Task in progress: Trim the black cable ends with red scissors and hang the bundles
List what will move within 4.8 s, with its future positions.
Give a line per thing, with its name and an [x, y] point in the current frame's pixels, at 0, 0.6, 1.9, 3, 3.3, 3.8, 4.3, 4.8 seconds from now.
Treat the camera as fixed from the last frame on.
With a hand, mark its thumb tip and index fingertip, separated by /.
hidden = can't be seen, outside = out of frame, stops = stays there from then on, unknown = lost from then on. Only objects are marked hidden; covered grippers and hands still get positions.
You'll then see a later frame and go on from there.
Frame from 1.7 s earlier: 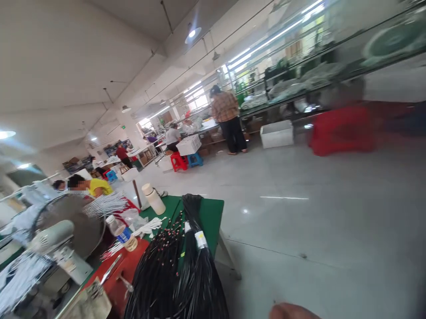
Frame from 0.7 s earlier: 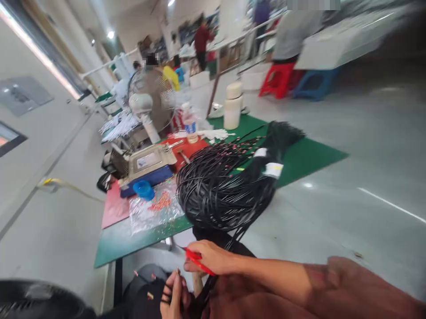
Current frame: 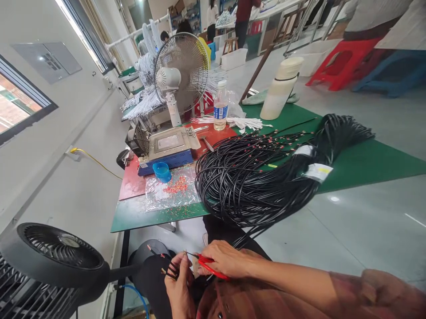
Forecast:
red-handled scissors: [205, 263] [195, 251] [197, 263] stops
small bunch of black cables: [174, 270] [174, 278] [176, 283] stops
left hand: [185, 256]/[185, 254] [187, 263]/[189, 262] [189, 271]/[193, 277] [186, 268]/[192, 279] [185, 269]/[191, 282] [187, 270]/[193, 284] [185, 270]/[192, 283] [186, 271]/[191, 280]
right hand: [198, 271]/[213, 271] [183, 254]/[194, 264] [183, 264]/[194, 276] [184, 260]/[194, 273] [184, 264]/[196, 274] [184, 265]/[196, 276] [185, 268]/[198, 279] [185, 265]/[195, 275]

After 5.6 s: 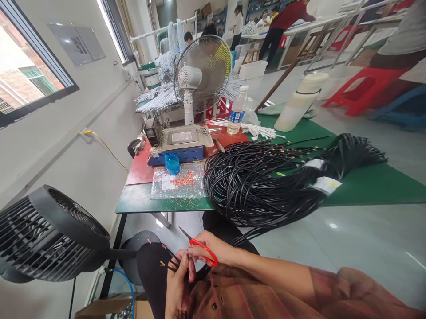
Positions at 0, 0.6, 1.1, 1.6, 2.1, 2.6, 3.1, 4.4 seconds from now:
left hand: [187, 253]/[191, 267] [188, 253]/[192, 262] [189, 254]/[194, 264] [187, 252]/[192, 253] [187, 252]/[193, 263] [182, 249]/[183, 248] [186, 251]/[186, 250] [182, 250]/[179, 245]
right hand: [188, 251]/[200, 261] [186, 248]/[198, 257] [186, 248]/[200, 255] [187, 251]/[199, 257] [188, 240]/[190, 250] [187, 249]/[189, 247] [187, 250]/[194, 254] [188, 245]/[193, 250]

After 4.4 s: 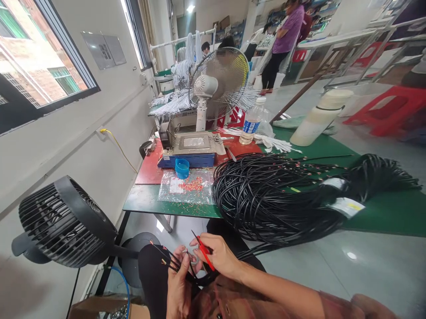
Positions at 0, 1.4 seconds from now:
red-handled scissors: [203, 250] [203, 261]
right hand: [194, 250]/[198, 256] [201, 259]/[199, 262]

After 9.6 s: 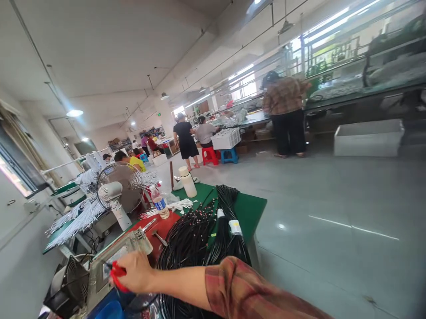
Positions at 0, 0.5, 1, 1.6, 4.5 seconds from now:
red-handled scissors: [116, 274] outside outside outside outside
right hand: [109, 285]/[119, 280] outside outside outside outside

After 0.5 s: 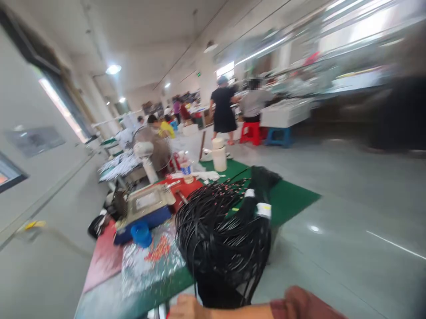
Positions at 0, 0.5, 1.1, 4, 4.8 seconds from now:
red-handled scissors: [157, 263] outside outside [203, 301] outside
right hand: outside outside outside [188, 306]/[191, 311] outside

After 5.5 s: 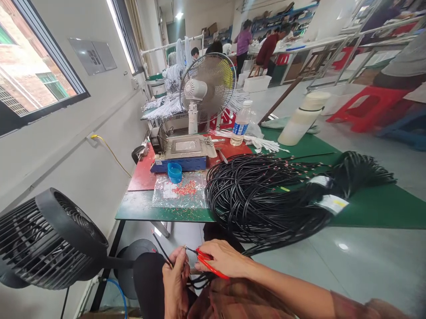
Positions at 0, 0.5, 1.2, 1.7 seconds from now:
red-handled scissors: [204, 260] [203, 259] [197, 249] [196, 251]
left hand: [184, 249]/[184, 249] [183, 250]/[185, 251] [185, 254]/[187, 252] [186, 256]/[188, 257]
right hand: [195, 265]/[210, 266] [194, 263]/[215, 265] [184, 252]/[193, 262] [184, 246]/[192, 261]

